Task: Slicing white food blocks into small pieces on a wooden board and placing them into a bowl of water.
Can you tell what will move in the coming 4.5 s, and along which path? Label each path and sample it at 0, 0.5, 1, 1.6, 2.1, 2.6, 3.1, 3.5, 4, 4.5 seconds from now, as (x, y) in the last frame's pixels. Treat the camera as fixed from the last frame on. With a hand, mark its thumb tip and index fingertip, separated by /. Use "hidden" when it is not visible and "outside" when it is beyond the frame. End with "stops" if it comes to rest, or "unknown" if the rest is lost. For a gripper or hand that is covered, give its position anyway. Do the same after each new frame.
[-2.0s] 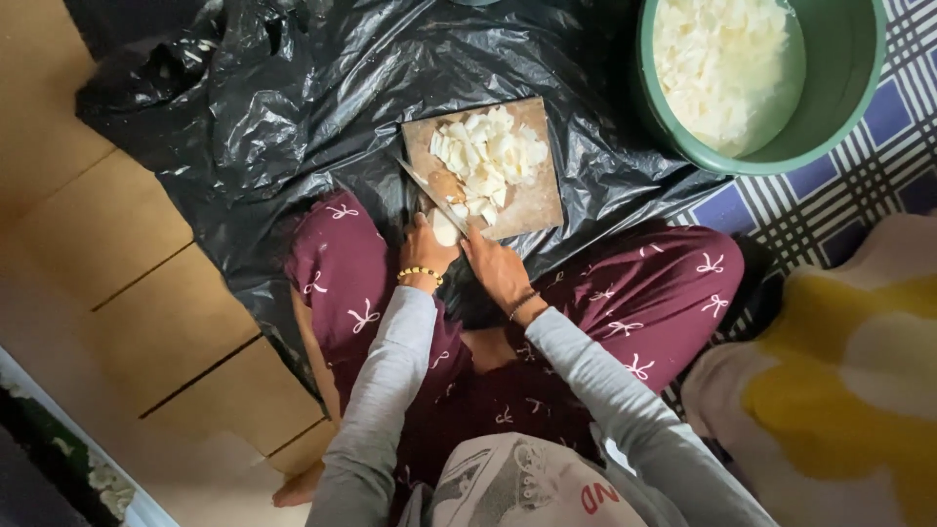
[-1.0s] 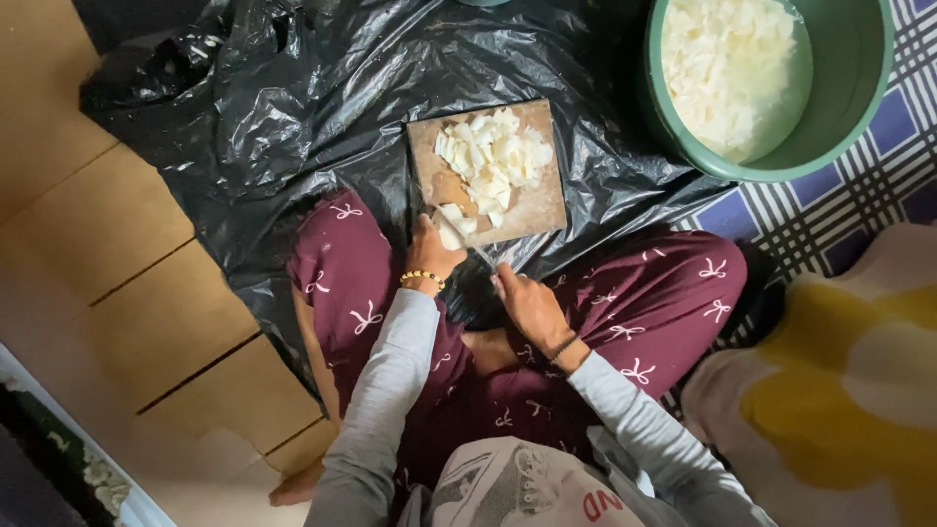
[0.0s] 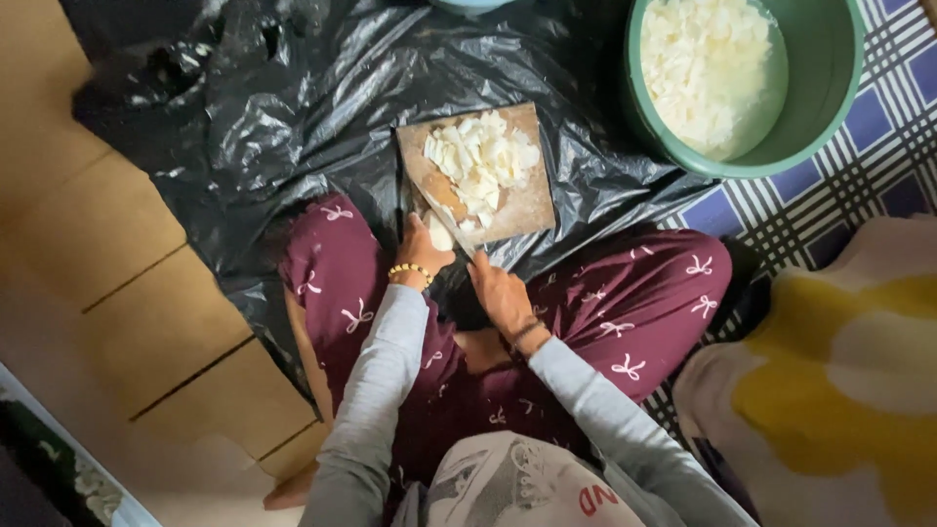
kitchen knife with red handle: (451, 228) (447, 214) (467, 207) (461, 232) (445, 209) (462, 231) (452, 223) (449, 215) (470, 241) (452, 219)
right hand: (470, 272)/(480, 268) (465, 259)/(475, 258) (495, 251)/(503, 244) (489, 272)/(493, 263) (471, 247)/(480, 245) (489, 268)/(495, 265) (479, 260)/(484, 254) (476, 250)/(483, 243) (501, 275)/(506, 272) (477, 255)/(484, 250)

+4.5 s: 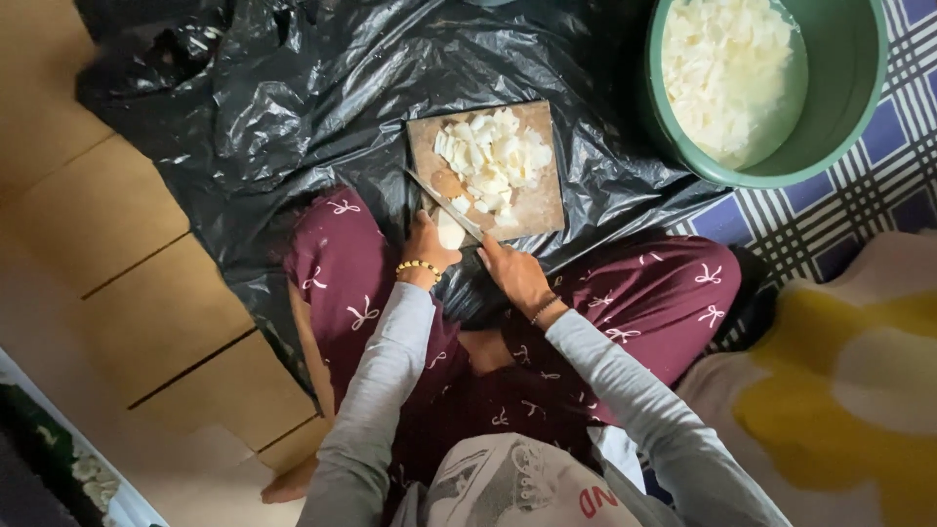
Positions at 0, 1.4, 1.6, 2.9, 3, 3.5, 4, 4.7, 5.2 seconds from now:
kitchen knife with red handle: (458, 218) (455, 216) (459, 217) (474, 238) (481, 243) (461, 227) (483, 206) (472, 239) (456, 214)
right hand: (482, 255)/(489, 250) (480, 250)/(488, 246) (486, 249)/(494, 245) (503, 270)/(507, 268) (514, 274)/(514, 272) (488, 266)/(494, 258) (504, 243)/(508, 240) (492, 275)/(498, 278) (478, 250)/(486, 245)

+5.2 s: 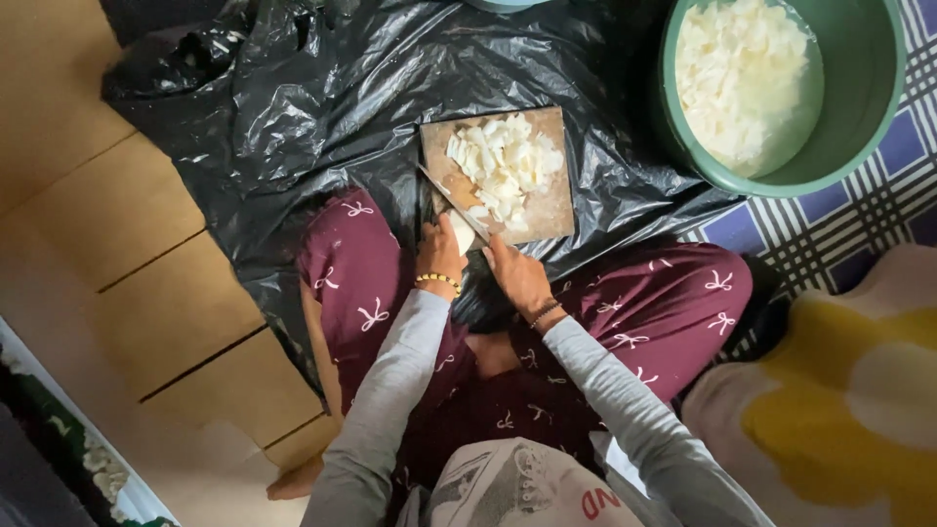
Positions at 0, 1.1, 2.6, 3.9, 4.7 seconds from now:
kitchen knife with red handle: (466, 217) (463, 217) (470, 234) (474, 248) (461, 233)
right hand: (487, 253)/(495, 249) (483, 254)/(494, 248) (496, 280)/(505, 275) (504, 288)/(512, 285) (494, 270)/(501, 264)

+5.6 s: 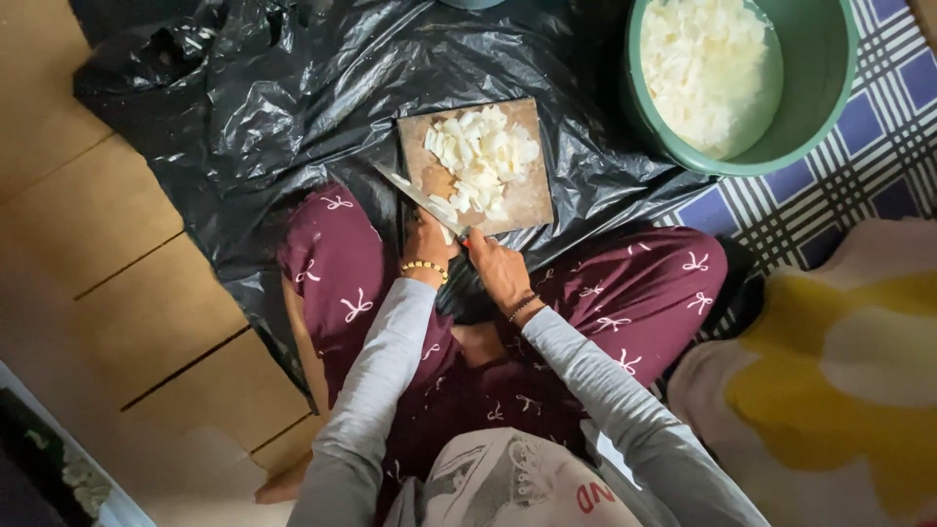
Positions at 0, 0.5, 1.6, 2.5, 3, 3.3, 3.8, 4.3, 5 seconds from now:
kitchen knife with red handle: (436, 212) (440, 201) (440, 221) (457, 218) (453, 237) (453, 226) (444, 205) (457, 233) (452, 227)
right hand: (472, 246)/(479, 245) (471, 230)/(478, 227) (470, 258)/(474, 254) (484, 258)/(491, 257) (485, 273)/(495, 273) (484, 264)/(493, 263) (475, 240)/(483, 238) (488, 271)/(493, 261) (479, 260)/(488, 258)

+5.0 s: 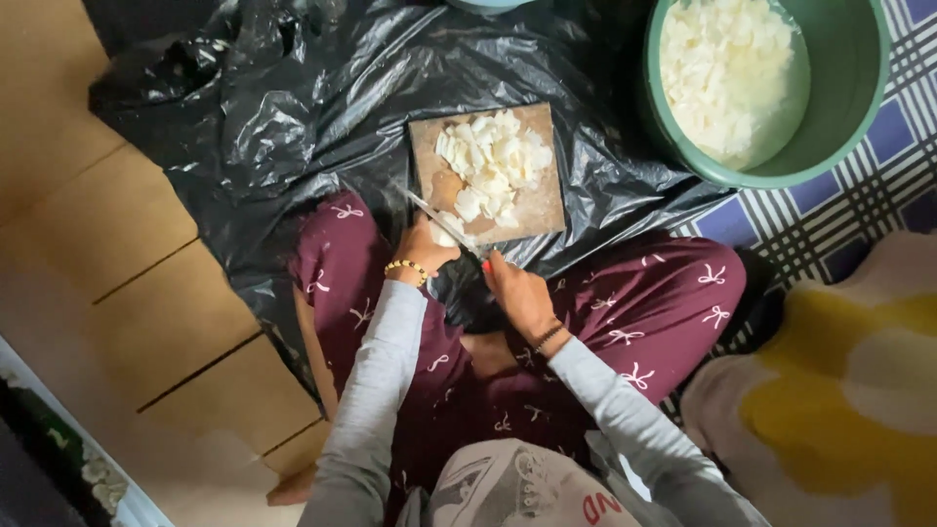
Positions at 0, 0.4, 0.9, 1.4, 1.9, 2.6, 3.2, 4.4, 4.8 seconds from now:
kitchen knife with red handle: (460, 237) (458, 240) (448, 226) (440, 214) (449, 202) (471, 192) (468, 214) (469, 226) (460, 212)
white food block: (445, 231) (442, 228) (438, 229) (439, 226) (440, 224) (433, 219) (448, 219) (465, 238) (461, 229)
left hand: (462, 253)/(429, 223) (456, 253)/(429, 223) (455, 250)/(429, 226) (461, 248)/(423, 216) (454, 249)/(424, 220) (454, 238)/(411, 206) (461, 237)/(427, 205) (478, 260)/(441, 206) (473, 256)/(434, 201)
right hand: (487, 270)/(496, 269) (486, 279)/(491, 271) (477, 264)/(481, 256) (472, 251)/(479, 247) (475, 240)/(485, 238) (499, 231)/(512, 226) (492, 252)/(504, 247) (494, 265)/(502, 259) (485, 256)/(495, 248)

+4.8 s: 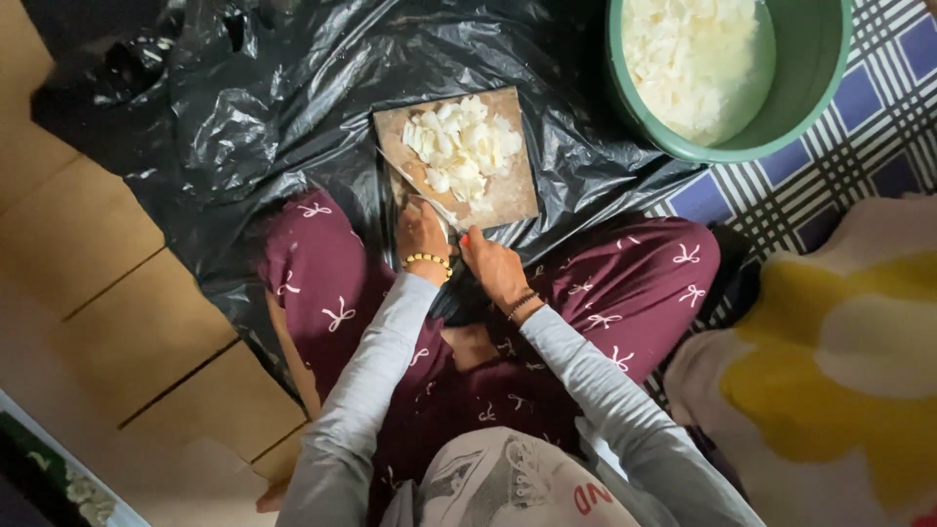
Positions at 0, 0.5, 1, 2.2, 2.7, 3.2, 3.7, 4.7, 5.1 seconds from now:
kitchen knife with red handle: (436, 206) (434, 202) (453, 222) (436, 205) (439, 205) (464, 239) (439, 207) (465, 238) (441, 210)
right hand: (464, 249)/(474, 241) (461, 240)/(472, 235) (478, 261)/(487, 257) (464, 245)/(474, 237) (467, 242)/(477, 238) (491, 278)/(500, 272) (471, 244)/(481, 237) (488, 271)/(499, 268) (472, 249)/(481, 243)

